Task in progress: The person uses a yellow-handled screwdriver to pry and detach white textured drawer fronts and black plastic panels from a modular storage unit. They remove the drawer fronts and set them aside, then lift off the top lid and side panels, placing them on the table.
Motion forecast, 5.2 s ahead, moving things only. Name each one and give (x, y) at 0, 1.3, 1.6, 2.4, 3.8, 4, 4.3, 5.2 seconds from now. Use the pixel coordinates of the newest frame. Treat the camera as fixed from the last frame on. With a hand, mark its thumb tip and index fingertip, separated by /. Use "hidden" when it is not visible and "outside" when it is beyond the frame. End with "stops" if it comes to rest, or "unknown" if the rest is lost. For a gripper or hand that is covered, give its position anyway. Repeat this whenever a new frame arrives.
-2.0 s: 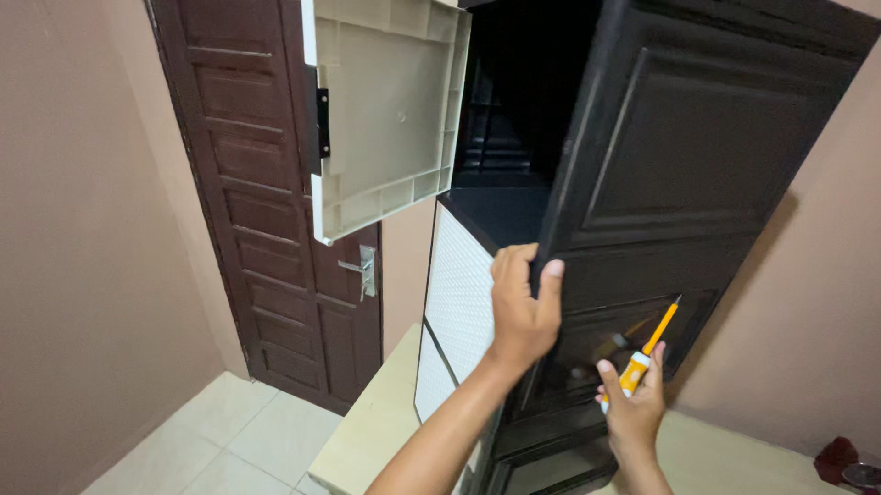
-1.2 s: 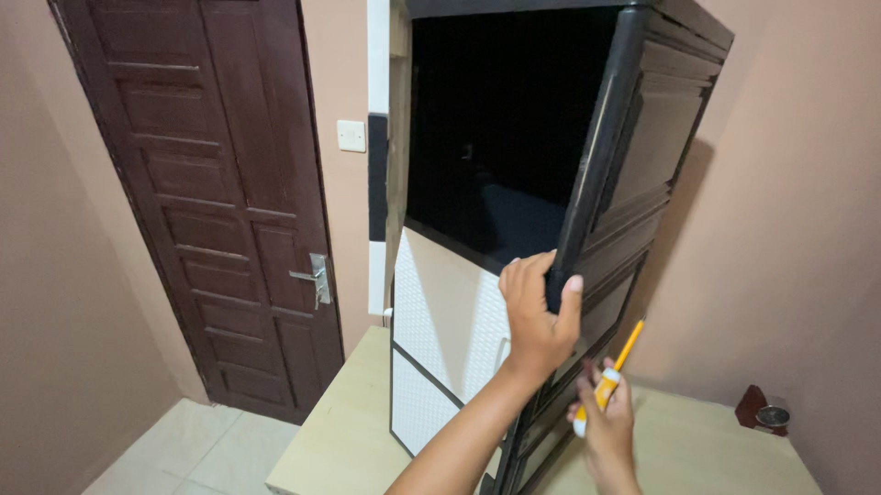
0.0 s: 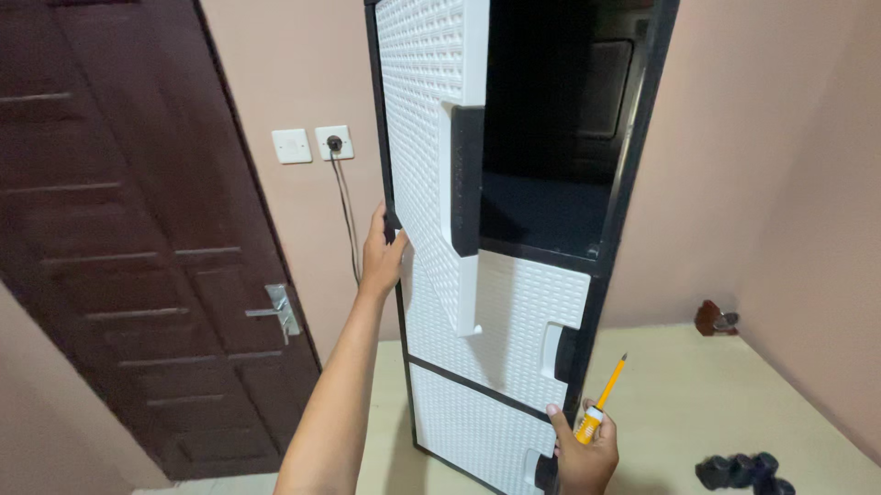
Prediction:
yellow-handled screwdriver: (596, 410) (593, 409) (611, 400) (645, 344) (596, 373) (557, 317) (478, 157) (487, 99)
black plastic storage cabinet: (509, 275) (500, 270) (494, 269) (483, 239) (491, 215) stops
white textured drawer front: (434, 144) (454, 141) (494, 151) (651, 111) (639, 151) stops
left hand: (407, 228)/(389, 200) (413, 225)/(407, 211) (418, 233)/(403, 216) (493, 269)/(437, 235) (553, 420)/(555, 406) (520, 377)/(510, 346) (457, 222)/(434, 182) (467, 146)/(450, 117)
right hand: (554, 407)/(584, 403) (558, 407)/(580, 406) (579, 398)/(594, 400) (624, 342)/(626, 346) (595, 391)/(593, 368) (555, 338)/(554, 320) (604, 89)/(636, 49) outside/(658, 14)

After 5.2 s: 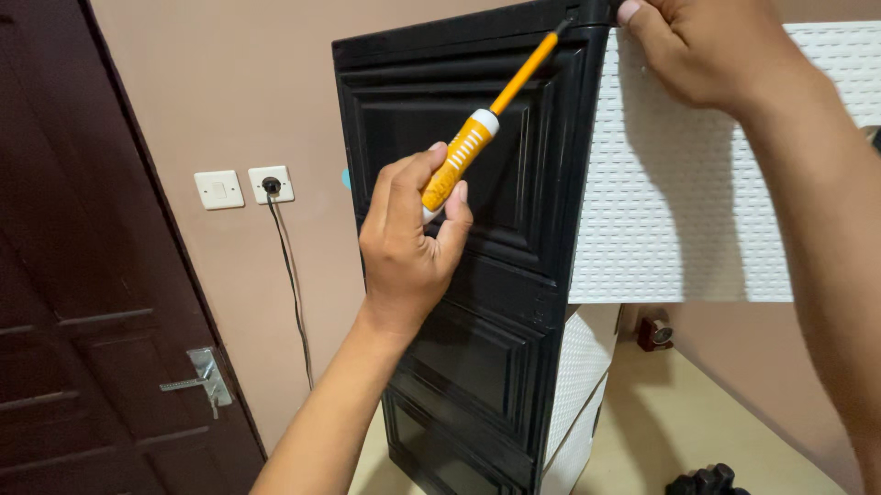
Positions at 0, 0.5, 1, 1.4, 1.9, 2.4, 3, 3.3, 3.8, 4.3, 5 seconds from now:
yellow-handled screwdriver: (485, 122) (490, 100) (511, 70) (508, 72) (521, 67) (523, 69) (524, 63) (522, 66) (524, 70) (527, 73) (523, 79)
left hand: (459, 185)/(438, 147) (456, 157)/(440, 122) (478, 105)/(461, 90) (478, 105)/(462, 83) (489, 97)/(470, 79) (490, 106)/(471, 84) (493, 85)/(471, 74) (496, 95)/(473, 87) (506, 92)/(473, 82) (506, 86)/(473, 79) (505, 103)/(471, 92)
right hand: (632, 13)/(644, 31) outside (643, 2)/outside (647, 7)/outside (645, 10)/outside (647, 10)/outside (640, 15)/(648, 0) (643, 6)/outside (638, 4)/(641, 9) (622, 35)/(655, 33) (634, 44)/(626, 8)

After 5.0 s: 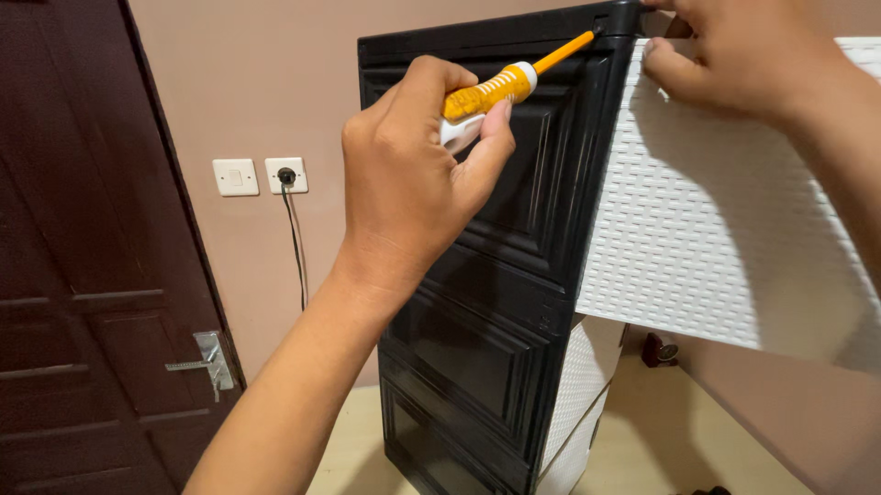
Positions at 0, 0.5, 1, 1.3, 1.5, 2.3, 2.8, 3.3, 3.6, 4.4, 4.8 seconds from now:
yellow-handled screwdriver: (523, 77) (516, 70) (522, 65) (524, 64) (522, 61) (510, 75) (484, 102) (481, 79) (501, 131) (493, 118) (489, 112)
white textured drawer front: (743, 193) (743, 193) (743, 193) (748, 201) (748, 197) (742, 201) (738, 186) (738, 182) (731, 176) (745, 182) (748, 192)
left hand: (503, 101)/(468, 88) (495, 96)/(461, 82) (501, 82)/(465, 73) (504, 80)/(468, 72) (496, 85)/(463, 77) (485, 88)/(453, 90) (465, 137)/(432, 126) (460, 115)/(430, 107) (498, 174)/(461, 162) unknown
right hand: (658, 50)/(652, 13) (645, 43)/(648, 14) (650, 44)/(660, 19) (651, 48)/(678, 6) (655, 43)/(680, 34) (655, 40)/(668, 62) (661, 27)/(680, 62) (659, 28)/(680, 59) (661, 28)/(679, 51) (662, 32)/(686, 52) (661, 55)/(675, 51)

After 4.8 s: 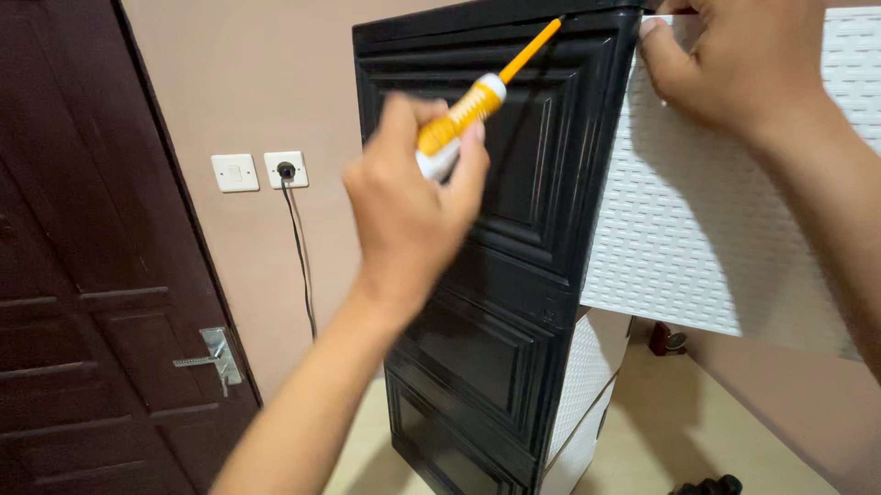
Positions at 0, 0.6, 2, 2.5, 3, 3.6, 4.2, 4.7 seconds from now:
yellow-handled screwdriver: (490, 88) (531, 138) (489, 187) (462, 293) (433, 372) (493, 467) outside outside
white textured drawer front: (743, 172) (761, 173) (790, 198) (777, 209) (761, 279) (747, 345) outside outside
left hand: (474, 127)/(443, 116) (534, 186)/(501, 177) (482, 235)/(452, 220) (452, 336)/(428, 318) (419, 412)/(401, 392) outside outside outside
right hand: (663, 29)/(678, 26) (699, 65)/(701, 58) (668, 63)/(693, 55) (676, 60)/(700, 76) unknown

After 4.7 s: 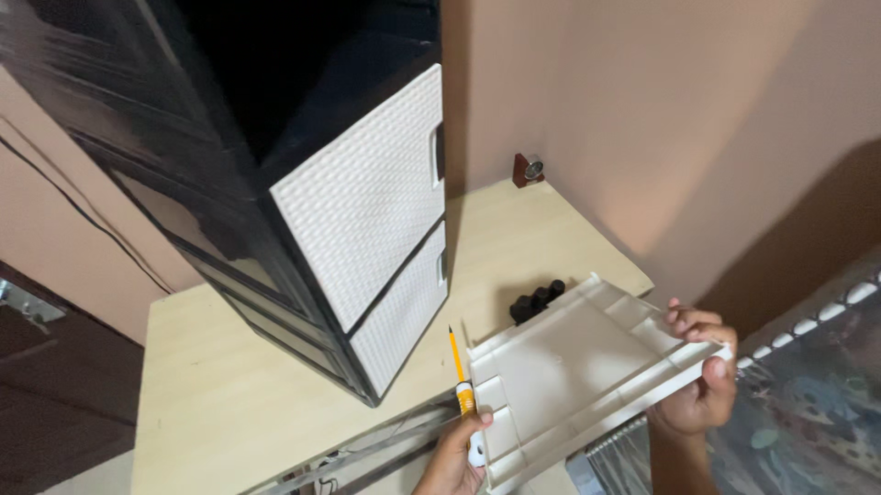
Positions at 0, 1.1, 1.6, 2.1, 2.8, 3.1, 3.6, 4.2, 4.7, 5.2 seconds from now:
yellow-handled screwdriver: (465, 393) (439, 403) (430, 392) (454, 357) (465, 343) (464, 344) (460, 358) (457, 377) (456, 375) (454, 384)
white textured drawer front: (585, 378) (560, 365) (569, 266) (592, 216) (560, 210) (561, 215) (561, 219) stops
left hand: (486, 417)/(490, 408) (462, 431)/(462, 439) (444, 423)/(437, 427) (473, 379)/(467, 385) (484, 365)/(480, 368) (485, 365)/(480, 369) (483, 377)/(479, 381) (480, 398)/(478, 397) (479, 395)/(475, 399) (468, 408)/(460, 406)
right hand: (716, 360)/(685, 340) (586, 443)/(590, 418) (604, 314)/(602, 308) (607, 248)/(611, 243) (601, 228)/(604, 229) (598, 239)/(594, 233) (592, 243)/(588, 238) (596, 257)/(590, 249) (597, 258)/(593, 244) (548, 248)/(540, 243)

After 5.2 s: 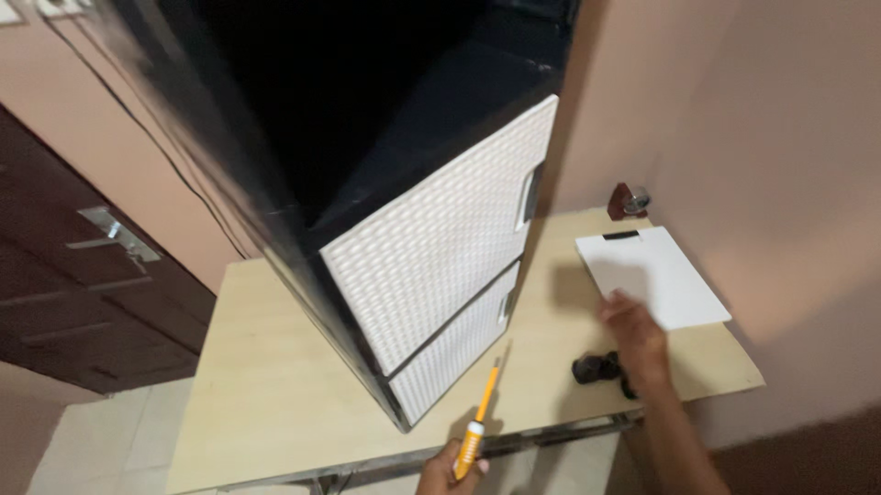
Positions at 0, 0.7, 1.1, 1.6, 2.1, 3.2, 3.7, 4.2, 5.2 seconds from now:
yellow-handled screwdriver: (475, 428) (511, 408) (516, 400) (517, 336) (548, 167) (529, 217) (517, 233) (484, 276) (354, 337)
black plastic storage cabinet: (379, 199) (379, 199) (379, 199) (369, 153) (374, 148) (352, 154) (349, 158) (351, 162) (306, 174)
left hand: (483, 461)/(475, 454) (449, 454)/(443, 424) (367, 394)/(306, 352) (374, 340)/(286, 301) (364, 319)/(287, 302) (168, 293)/(175, 266) (163, 293)/(176, 271) (160, 282)/(171, 262) outside/(43, 45)
right hand: (623, 311)/(615, 300) (513, 391)/(504, 379) (498, 393)/(494, 377) (493, 312)/(501, 290) (528, 130)/(524, 133) (479, 211)/(490, 222) (474, 227)/(486, 229) (489, 223)/(464, 194) (413, 287)/(368, 278)

